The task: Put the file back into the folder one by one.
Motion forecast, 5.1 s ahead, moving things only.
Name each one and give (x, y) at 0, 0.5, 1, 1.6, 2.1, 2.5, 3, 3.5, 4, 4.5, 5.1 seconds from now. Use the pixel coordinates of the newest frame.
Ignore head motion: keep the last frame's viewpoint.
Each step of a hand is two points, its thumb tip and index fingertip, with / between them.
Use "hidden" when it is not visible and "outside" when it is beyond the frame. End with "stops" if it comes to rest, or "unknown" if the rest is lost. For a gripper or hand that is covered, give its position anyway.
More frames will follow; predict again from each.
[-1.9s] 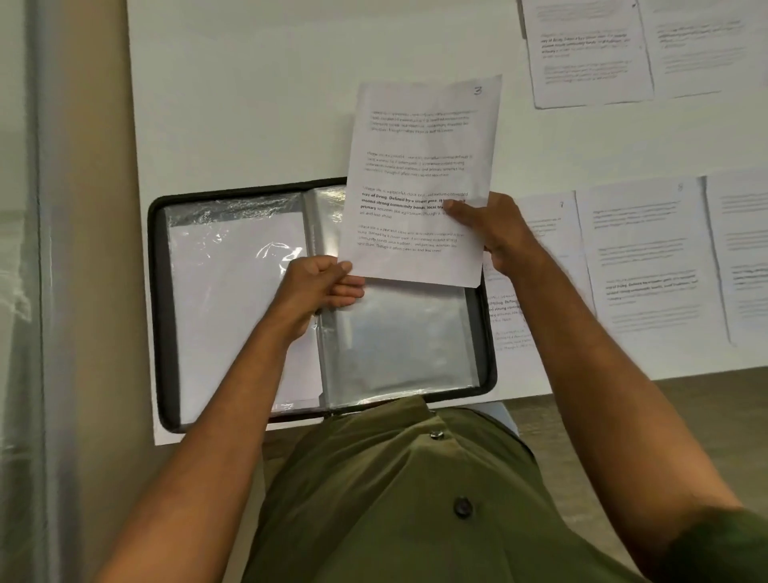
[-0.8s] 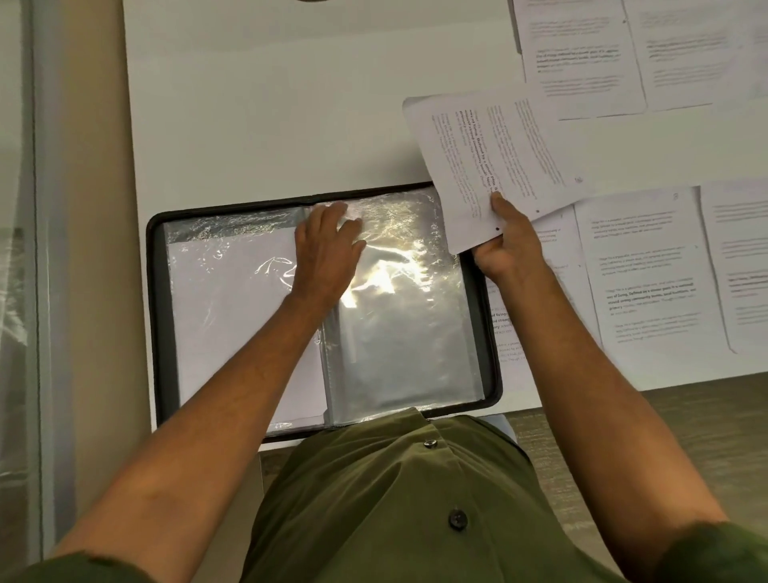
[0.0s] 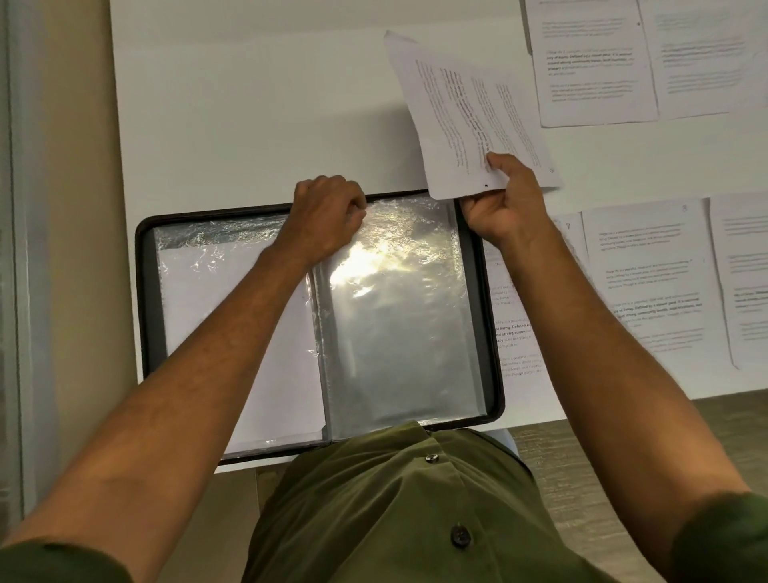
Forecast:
printed sheet numbered 3: (470, 123) (435, 117) (413, 132) (399, 147) stops
left hand: (361, 210)/(361, 207) (361, 214)/(359, 227) (353, 204)/(355, 213) (334, 199)/(340, 206) (306, 186)/(315, 178) (315, 190)/(315, 185) (318, 195)/(316, 192) (314, 199)/(319, 199) (321, 198)/(306, 207) (338, 213)/(335, 212) (309, 206)/(318, 209)
right hand: (478, 156)/(475, 149) (437, 137)/(438, 139) (425, 153)/(425, 152) (424, 157)/(419, 145) (421, 159)/(411, 148) (422, 154)/(413, 141) (427, 155)/(415, 141) (424, 154)/(417, 136) (429, 153)/(418, 136) (425, 155)/(412, 142) (425, 153)/(412, 140)

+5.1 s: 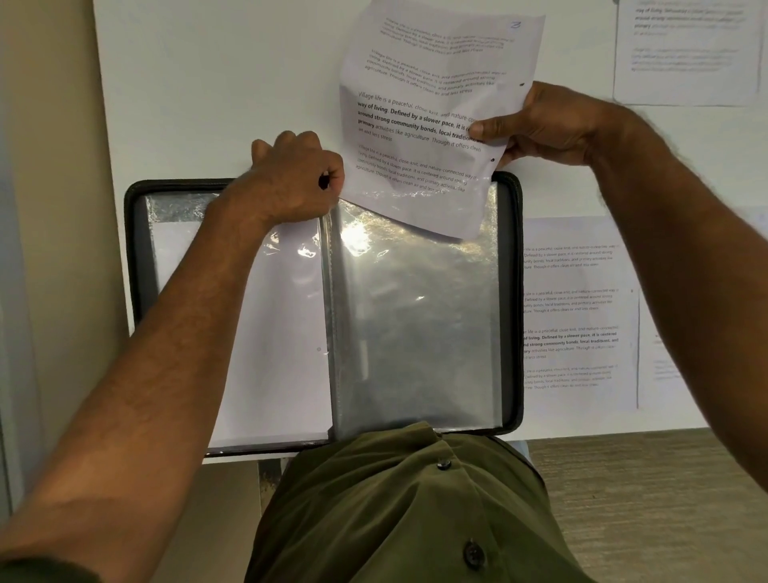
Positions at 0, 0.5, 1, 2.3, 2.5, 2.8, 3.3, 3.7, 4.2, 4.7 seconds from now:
printed sheet numbered 3: (436, 120) (423, 127) (427, 127) (410, 169) (413, 168) (411, 169) (412, 198) (414, 236) (416, 272) (416, 317)
left hand: (328, 184)/(339, 189) (325, 151)/(333, 141) (350, 155)/(337, 164) (350, 134)/(338, 148) (352, 143)/(331, 150) (350, 146)/(337, 147) (356, 162)/(358, 148) (354, 152)/(353, 151) (356, 171)/(352, 165) (366, 196)/(360, 193)
right hand: (476, 132)/(459, 111) (466, 137)/(448, 115) (471, 137)/(453, 114) (446, 158)/(439, 135) (450, 149)/(444, 125) (455, 133)/(447, 120) (452, 116)/(450, 112) (449, 156)/(451, 154) (422, 172)/(421, 174) (429, 211)/(421, 221)

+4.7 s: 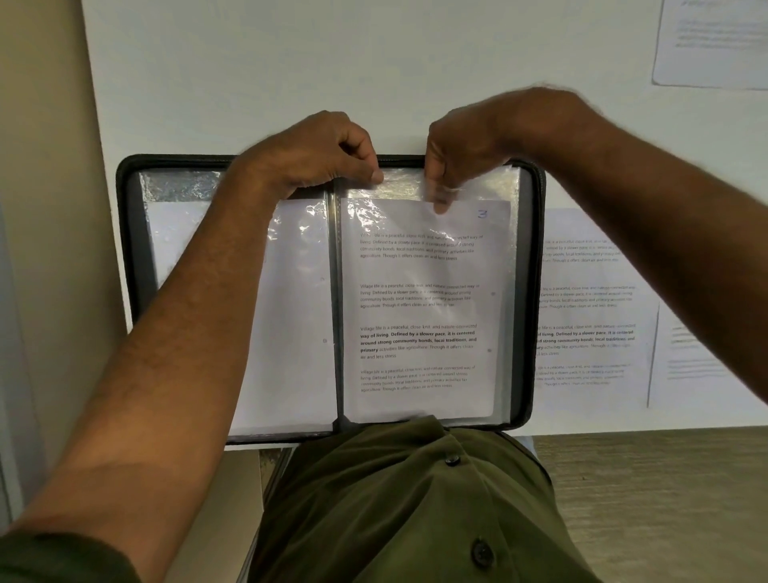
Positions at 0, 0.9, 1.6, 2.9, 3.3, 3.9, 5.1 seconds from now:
printed sheet numbered 3: (426, 310) (425, 319) (425, 319) (254, 337) (254, 316) (245, 305) (245, 305)
clear plastic sleeve: (427, 297) (431, 318) (434, 328) (252, 336) (251, 309) (243, 294) (243, 294)
left hand: (378, 180)/(372, 176) (383, 214)/(368, 163) (399, 401)/(378, 354) (124, 426)/(219, 384) (180, 394)/(194, 382) (244, 410)/(219, 373) (666, 173)/(639, 120)
right hand: (445, 198)/(437, 209) (466, 198)/(470, 171) (492, 374)/(521, 330) (212, 469)/(222, 464) (209, 465)/(227, 394) (295, 419)/(293, 371) (703, 194)/(722, 159)

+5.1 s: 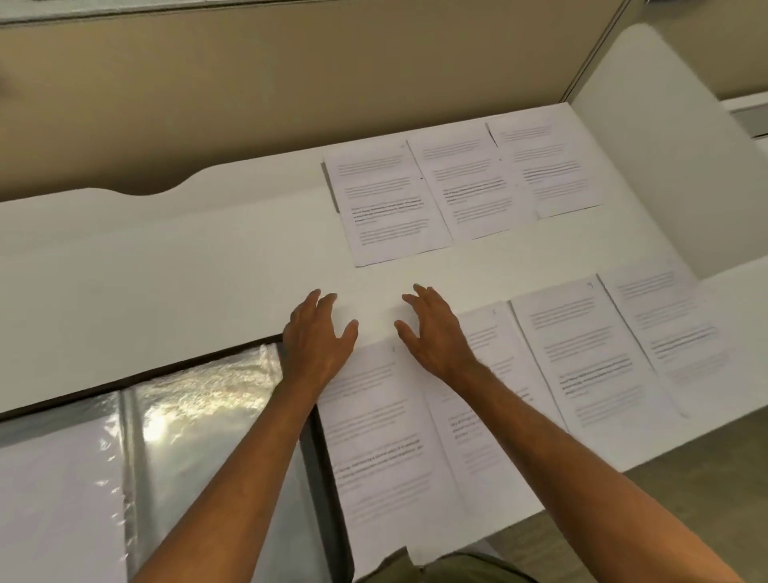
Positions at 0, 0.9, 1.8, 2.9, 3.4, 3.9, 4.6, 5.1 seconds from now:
printed sheet numbered 4: (384, 201) (384, 201) (384, 192) (352, 264) (298, 348) (264, 369) (342, 339) (332, 312)
clear plastic sleeve: (216, 469) (216, 469) (216, 469) (216, 469) (216, 469) (216, 469) (216, 469) (221, 486)
left hand: (354, 320)/(331, 294) (391, 237)/(362, 220) (381, 199)/(379, 208) (324, 296)/(324, 283) (237, 417)/(241, 402) (182, 427)/(190, 418) (195, 428)/(190, 401) (177, 423)/(178, 426)
right hand: (398, 322)/(406, 297) (412, 243)/(427, 220) (424, 236)/(426, 222) (413, 269)/(417, 271) (315, 381)/(320, 360) (266, 414)/(277, 393) (312, 391)/(329, 377) (299, 363)/(316, 350)

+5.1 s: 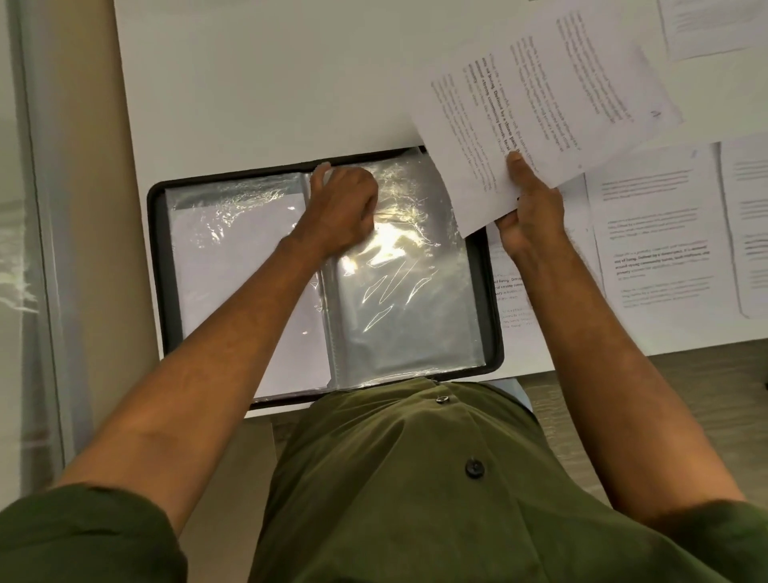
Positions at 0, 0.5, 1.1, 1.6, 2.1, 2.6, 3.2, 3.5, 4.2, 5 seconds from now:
printed sheet numbered 4: (534, 114) (525, 46) (463, 6) (412, 37) (402, 54) (402, 64) (372, 110) (374, 124) (379, 155) (385, 202)
left hand: (361, 210)/(365, 211) (370, 163)/(372, 166) (369, 175)/(368, 183) (365, 168)/(364, 175) (360, 152)/(367, 161) (310, 160)/(314, 172) (312, 125)/(316, 140) (321, 134)/(325, 132) (328, 141)/(330, 137) (328, 144)/(313, 162)
right hand: (503, 160)/(511, 154) (500, 102)/(497, 101) (441, 73)/(453, 71) (419, 100)/(427, 88) (413, 109)/(415, 95) (415, 112)/(411, 103) (403, 146)/(394, 131) (404, 109)/(400, 114) (401, 98)/(398, 101) (391, 96)/(385, 100)

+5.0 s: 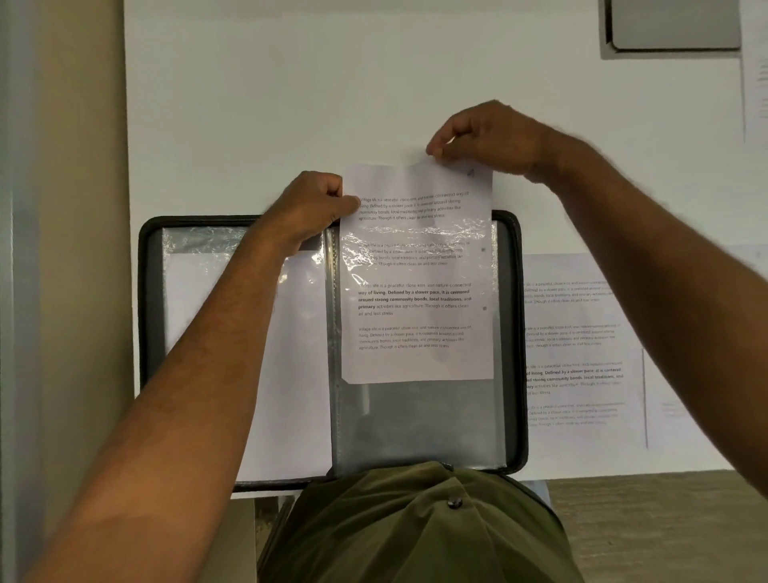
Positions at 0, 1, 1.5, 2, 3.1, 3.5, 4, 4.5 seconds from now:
printed sheet numbered 4: (416, 272) (417, 359) (415, 364) (414, 379) (423, 431) (331, 399) (239, 389) (247, 385)
clear plastic sleeve: (419, 346) (417, 344) (415, 347) (415, 364) (426, 427) (329, 392) (238, 384) (247, 377)
left hand: (360, 202)/(339, 216) (371, 239)/(365, 239) (373, 237)/(367, 236) (372, 282)/(358, 233) (446, 516)/(429, 460) (289, 473)/(290, 459) (215, 496)/(221, 483) (222, 491)/(251, 497)
right hand: (440, 157)/(432, 159) (440, 231)/(432, 256) (436, 238)/(443, 258) (437, 262)/(440, 232) (448, 495)/(437, 486) (322, 520)/(309, 495) (294, 497)/(290, 451) (302, 492)/(291, 449)

